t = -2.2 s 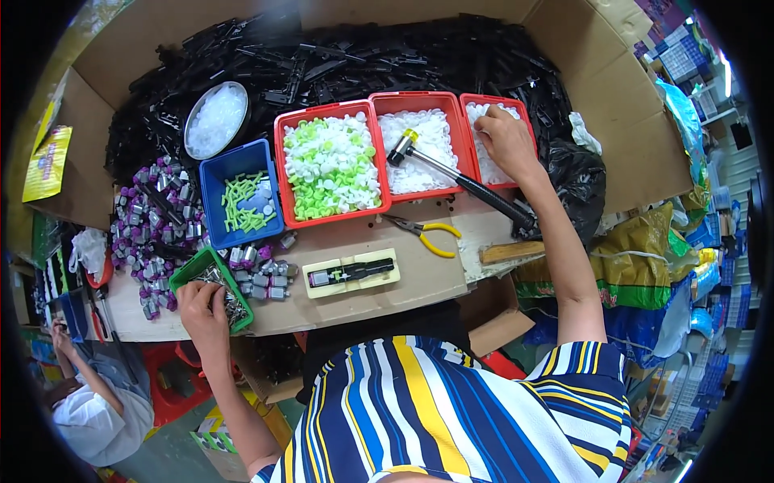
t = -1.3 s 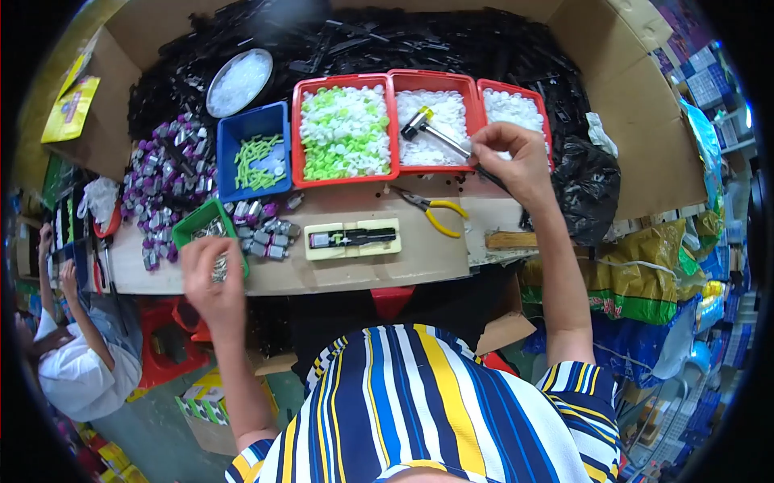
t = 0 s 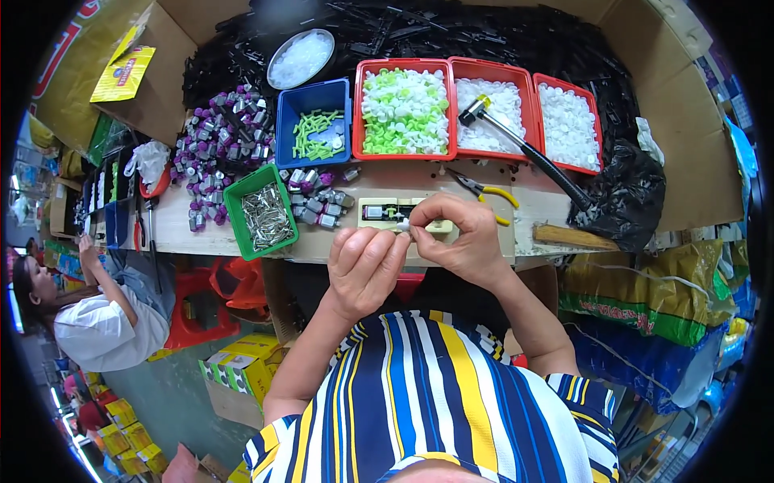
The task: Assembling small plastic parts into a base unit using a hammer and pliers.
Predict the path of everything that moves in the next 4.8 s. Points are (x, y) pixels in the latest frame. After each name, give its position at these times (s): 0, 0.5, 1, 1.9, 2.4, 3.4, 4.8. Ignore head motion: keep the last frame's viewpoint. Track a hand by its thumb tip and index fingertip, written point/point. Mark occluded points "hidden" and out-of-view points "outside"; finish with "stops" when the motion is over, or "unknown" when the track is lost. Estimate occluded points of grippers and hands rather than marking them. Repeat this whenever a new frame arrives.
thin metal axle pin: (400, 232) (399, 244) (409, 226) (416, 215) (397, 223) hidden hidden
left hand: (398, 244)/(403, 235) (391, 263)/(395, 246) (396, 244)/(401, 227) (421, 235)/(414, 206) (408, 241)/(398, 213) (405, 240)/(405, 225) (399, 241)/(402, 225)
right hand: (415, 227)/(417, 221) (403, 232)/(400, 223) (422, 220)/(420, 208) (423, 231)/(421, 216) (411, 235)/(408, 221) (422, 223)/(419, 213) (547, 169)/(540, 155)

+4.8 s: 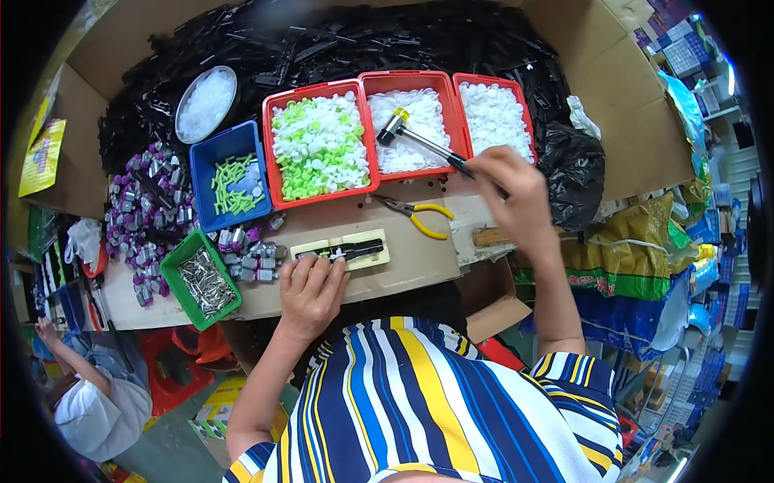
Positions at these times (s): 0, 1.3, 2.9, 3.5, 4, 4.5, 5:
small gray plastic sleeve: hidden hidden hidden (477, 221) (472, 221) (466, 223) (461, 221)
light green plastic rod: hidden hidden hidden hidden hidden (255, 184) (225, 146)
left hand: (341, 276)/(340, 261) (215, 276)/(208, 265) (217, 266)/(210, 255) (229, 210)/(225, 200) (237, 198)/(233, 190) (258, 189)/(247, 187) (224, 155)/(218, 153)
right hand: (480, 178)/(471, 166) (554, 174)/(558, 168) (478, 228)/(477, 212) (472, 220)/(473, 210) (466, 219)/(464, 210) (453, 219)/(453, 210) (448, 214)/(446, 202)

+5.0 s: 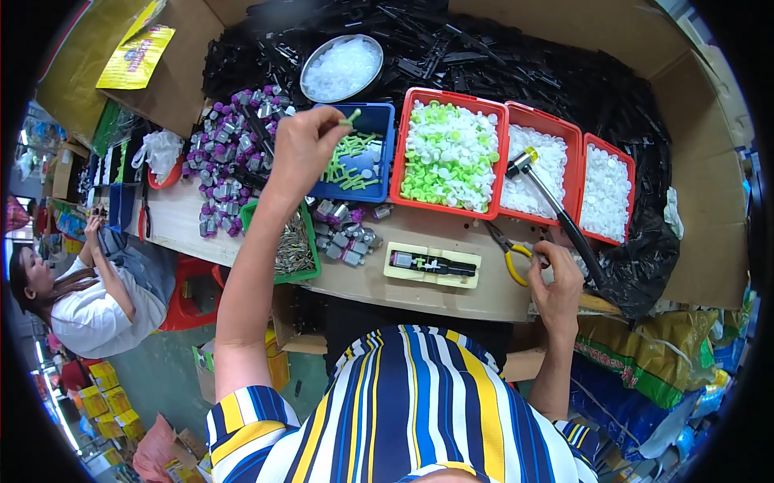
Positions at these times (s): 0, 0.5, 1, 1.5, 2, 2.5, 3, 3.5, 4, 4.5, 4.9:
small gray plastic sleeve: (545, 273) (545, 271) (517, 241) (453, 250) (455, 264) (450, 267) (459, 273) stops
light green plastic rod: (350, 118) (342, 82) (348, 116) (427, 245) (434, 257) (432, 263) (438, 262) (442, 261) stops
left hand: (346, 127)/(339, 122) (334, 77)/(326, 79) (332, 122)/(330, 115) (407, 245)/(408, 236) (418, 255)/(419, 245) (421, 265)/(429, 253) (423, 263)/(434, 252) (423, 265)/(434, 254) (421, 280)/(425, 266) (435, 263)/(442, 254) (434, 262)/(438, 253)
right hand: (537, 261)/(540, 251) (536, 261)/(539, 251) (524, 251)/(527, 235) (470, 257)/(465, 243) (472, 271)/(470, 253) (458, 273)/(453, 260) (456, 287)/(460, 261) (465, 287)/(469, 264) (477, 284)/(478, 263) (474, 287)/(476, 263) (470, 286)/(471, 262)

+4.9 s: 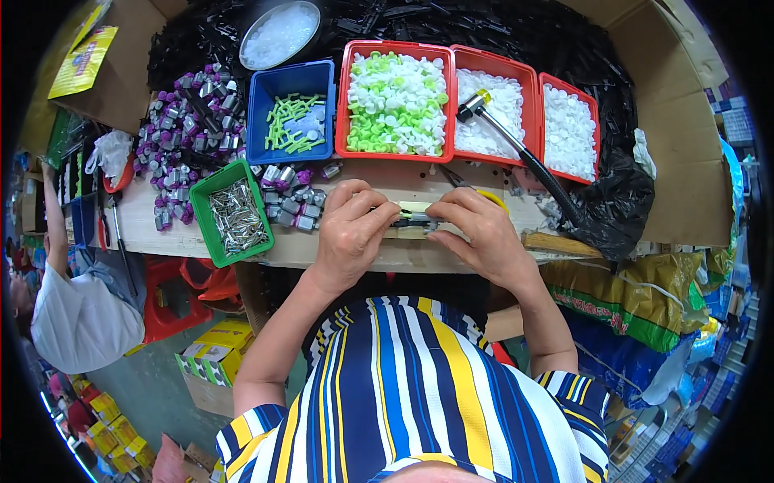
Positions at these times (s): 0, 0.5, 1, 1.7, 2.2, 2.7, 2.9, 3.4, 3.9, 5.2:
black plastic cover shell: hidden hidden hidden hidden hidden hidden hidden hidden (481, 74) (383, 217)
left hand: (393, 217)/(395, 205) (394, 219)/(398, 209) (387, 237)/(393, 223) (386, 243)/(393, 225) (388, 243)/(393, 225) (385, 241)/(392, 220) (379, 239)/(385, 219) (343, 234)/(347, 215) (348, 201)/(336, 160) (323, 229)/(317, 211)
right hand: (435, 238)/(433, 212) (433, 239)/(432, 213) (438, 234)/(437, 213) (435, 237)/(436, 212) (435, 233)/(434, 215) (457, 224)/(457, 201) (535, 129)/(537, 112) (554, 57)/(572, 54) (495, 116)/(505, 88) (398, 232)/(401, 209)

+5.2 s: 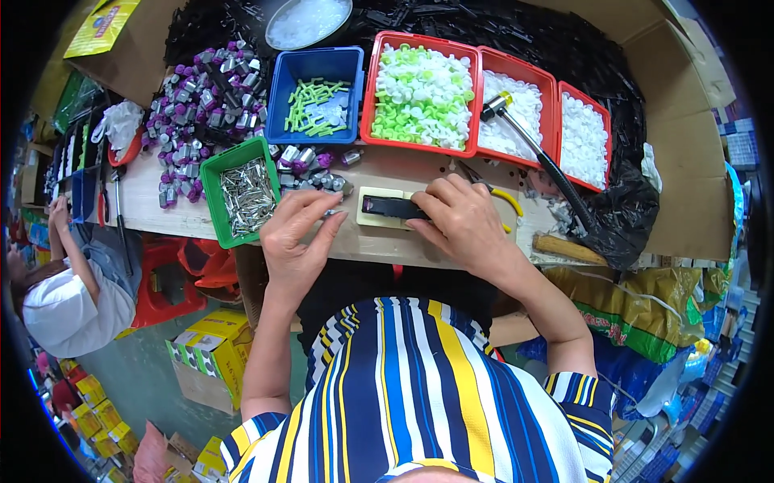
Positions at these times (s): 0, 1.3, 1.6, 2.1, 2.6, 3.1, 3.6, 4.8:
black-handled mallet with yellow tip: (541, 155) (541, 155) (544, 157) (520, 254) (495, 255) (511, 249) (467, 230) (543, 265)
black plastic cover shell: (400, 208) (414, 208) (418, 207) (417, 206) (415, 205) (410, 203) (409, 206) (418, 207)
left hand: (339, 215)/(336, 195) (400, 226)/(412, 213) (403, 225)/(414, 211) (400, 222)/(411, 212) (401, 223)/(413, 211) (411, 236)/(414, 210) (410, 238)/(417, 212) (408, 227)/(416, 209)
right hand: (415, 224)/(419, 201) (511, 208)/(521, 180) (554, 180)/(557, 154) (517, 279)/(520, 248) (498, 275)/(498, 245) (509, 270)/(508, 231) (479, 246)/(469, 214) (529, 281)/(531, 248)

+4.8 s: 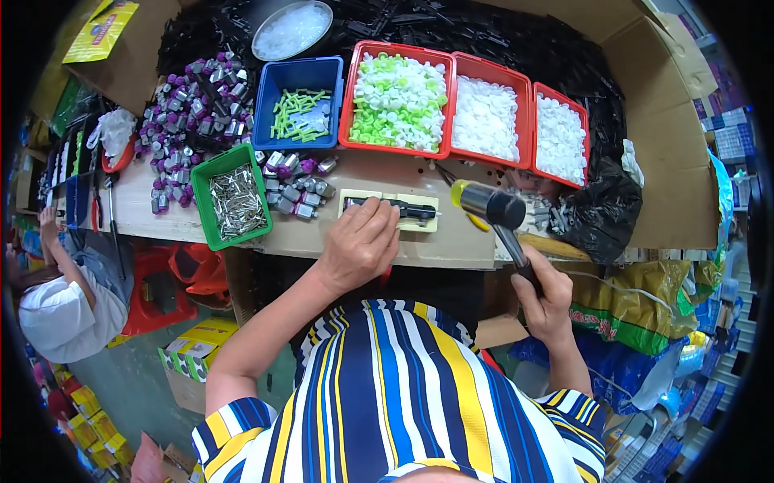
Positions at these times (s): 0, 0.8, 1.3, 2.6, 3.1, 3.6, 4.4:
black-handled mallet with yellow tip: (520, 258) (510, 176) (511, 142) stops
yellow-handled pliers: (455, 186) (455, 186) (467, 190) (451, 235) (412, 258) (479, 195) (474, 186)
black plastic base with motor and gears: (394, 211) (394, 211) (402, 208) (396, 236) (351, 275) hidden hidden
black plastic cover shell: (397, 209) (398, 209) (405, 205) (397, 233) (350, 272) hidden hidden
left hand: (388, 228)/(395, 210) (394, 229)/(398, 212) (394, 218)/(403, 199) (408, 249)/(405, 226) (356, 282)/(367, 286) (259, 208)/(256, 208) (305, 157)/(304, 157)
right hand: (507, 276)/(508, 244) (517, 199)/(520, 176) (474, 219)/(487, 202) (458, 248)/(461, 242) (433, 260)/(431, 251) (485, 218)/(485, 201) (427, 207)/(424, 183)

